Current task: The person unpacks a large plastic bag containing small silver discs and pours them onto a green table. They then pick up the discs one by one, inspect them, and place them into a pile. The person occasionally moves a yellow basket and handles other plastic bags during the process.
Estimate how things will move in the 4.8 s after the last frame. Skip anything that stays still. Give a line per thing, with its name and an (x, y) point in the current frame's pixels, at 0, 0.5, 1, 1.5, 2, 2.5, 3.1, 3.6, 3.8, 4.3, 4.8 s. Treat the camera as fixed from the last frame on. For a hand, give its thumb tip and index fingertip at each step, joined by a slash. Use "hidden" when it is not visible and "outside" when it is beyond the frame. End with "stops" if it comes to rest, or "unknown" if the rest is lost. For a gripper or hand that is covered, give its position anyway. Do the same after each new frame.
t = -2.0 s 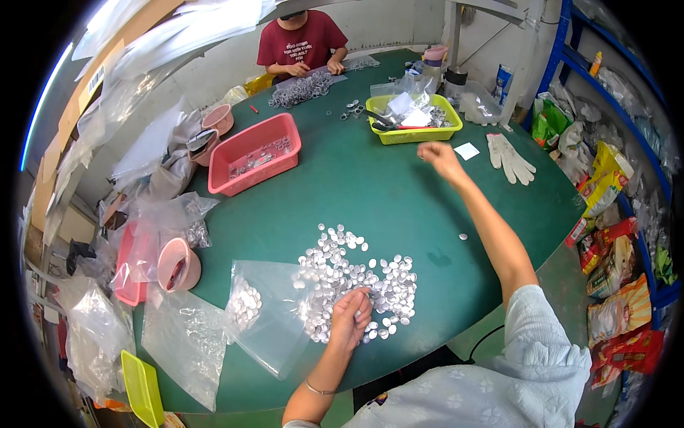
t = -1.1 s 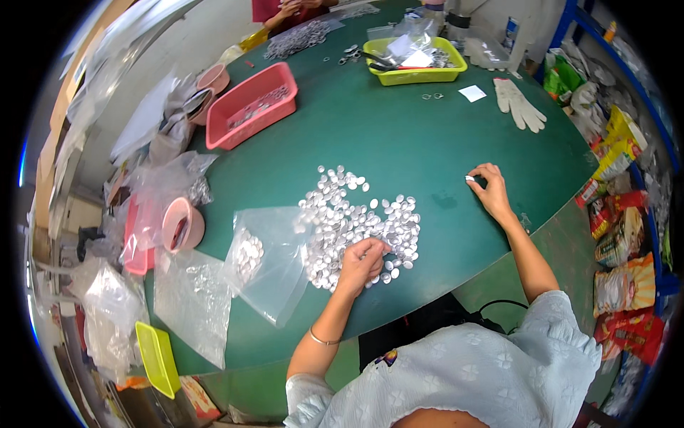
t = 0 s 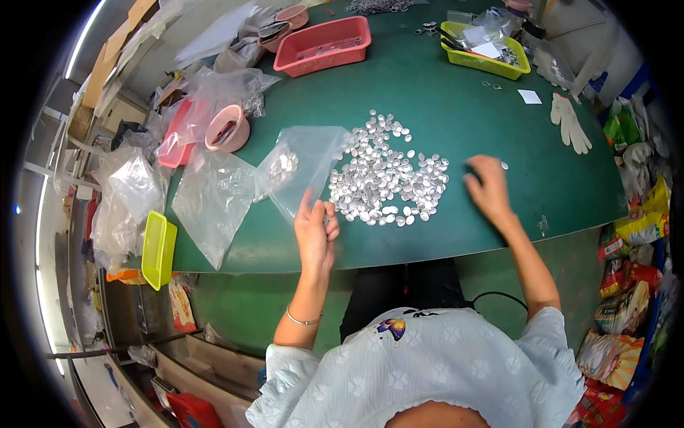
clear plastic bag with a few silver discs: (300, 167) (296, 158) (288, 156) (295, 168) stops
pile of silver discs: (385, 174) (383, 170) (384, 168) (394, 168) (400, 165) (407, 175) (416, 184) (411, 179) (414, 184) (417, 176) (418, 186)
left hand: (321, 201)/(309, 187) (273, 149)/(273, 145) (260, 120)/(253, 123) (364, 199)/(358, 181) (408, 215)/(416, 195) (370, 189)/(373, 168) (399, 175)/(410, 163) (406, 221)/(422, 201) (373, 177)/(361, 158) (433, 217)/(450, 196) (389, 132)/(385, 117)
right hand: (470, 181)/(467, 167) (361, 215)/(352, 203) (422, 174)/(418, 167) (431, 214)/(431, 185) (433, 194)/(432, 181) (453, 198)/(450, 183) (447, 209)/(445, 188) stops

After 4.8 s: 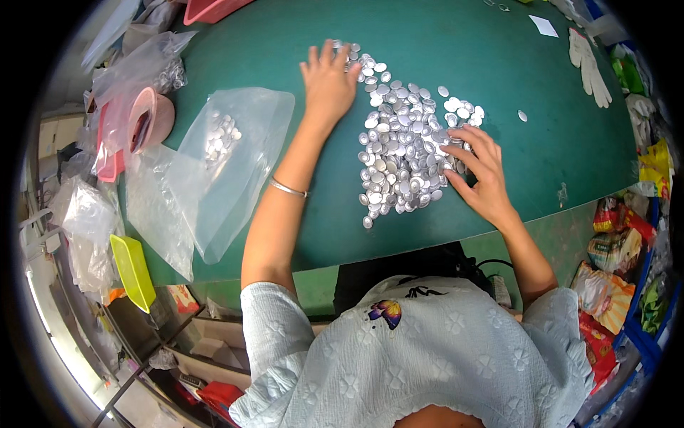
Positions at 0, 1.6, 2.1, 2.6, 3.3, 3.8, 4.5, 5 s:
pile of silver discs: (408, 141) (424, 148) (415, 154) (406, 151) (413, 149) stops
silver oval disc: hidden hidden hidden (401, 212) (399, 229) (397, 236) (378, 232) hidden
silver oval disc: hidden hidden hidden hidden (435, 164) (415, 233) (388, 226) (390, 227)
left hand: (359, 67)/(350, 47) (403, 161)/(405, 139) (368, 141)/(366, 133) (399, 221)/(403, 198) (400, 236)/(403, 218) (399, 242)/(401, 224) (386, 228)/(389, 217) (386, 227)/(390, 217)
right hand: (450, 172)/(448, 150) (455, 168)/(455, 152) (455, 168)/(455, 153) (448, 164)/(437, 150) (439, 165)/(436, 162) (422, 223)/(418, 222) (403, 184)/(403, 172) (396, 194)/(398, 181)

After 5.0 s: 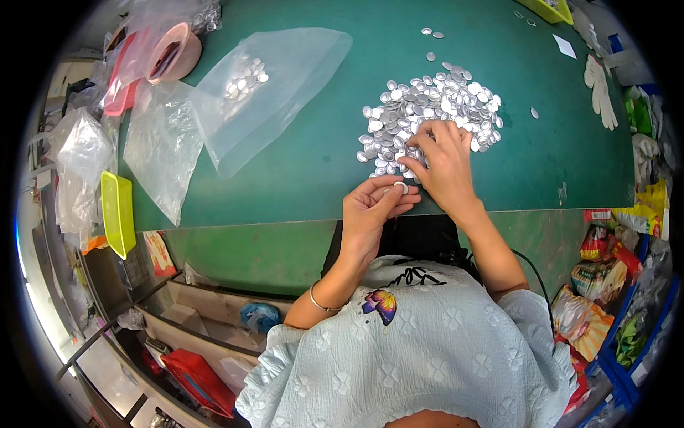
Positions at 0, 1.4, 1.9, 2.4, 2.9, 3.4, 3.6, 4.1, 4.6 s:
silver oval disc: hidden (399, 188) (388, 183) (345, 155) (324, 170) (351, 174) (359, 175) (369, 177) (377, 178)
silver oval disc: (401, 187) (412, 176) (401, 170) (363, 142) (347, 156) (378, 168) (387, 170) (393, 172) (402, 173)
silver oval disc: hidden (443, 165) (444, 146) (452, 134) (453, 144) (459, 155) (462, 161) (460, 165) (459, 169)
left hand: (398, 185)/(402, 178) (388, 180)/(413, 163) (378, 185)/(400, 156) (342, 168)/(368, 121) (319, 192)/(358, 125) (331, 181)/(383, 138) (333, 173)/(391, 139) (364, 189)/(401, 146) (384, 203)/(410, 142)
right hand: (410, 157)/(415, 144) (452, 167)/(445, 169) (449, 152)/(443, 146) (456, 141)/(454, 137) (458, 156)/(455, 153) unknown

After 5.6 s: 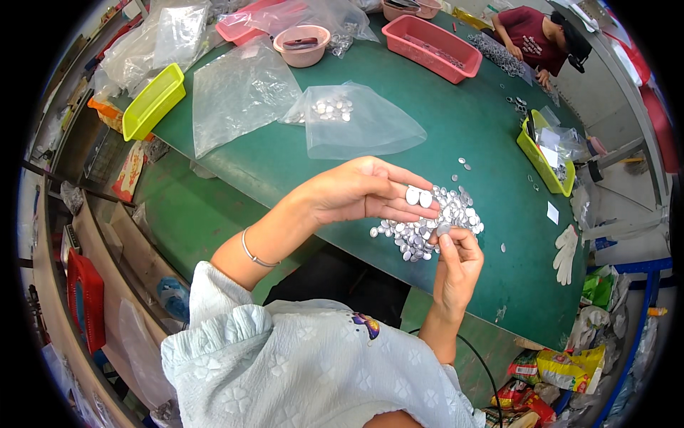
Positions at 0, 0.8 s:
silver oval disc: (413, 195) (371, 179)
silver oval disc: (425, 198) (383, 179)
silver oval disc: (444, 229) (441, 175)
left hand: (406, 189)/(430, 189) (366, 179)/(386, 175)
right hand: (442, 237)/(442, 235) (445, 179)/(441, 184)

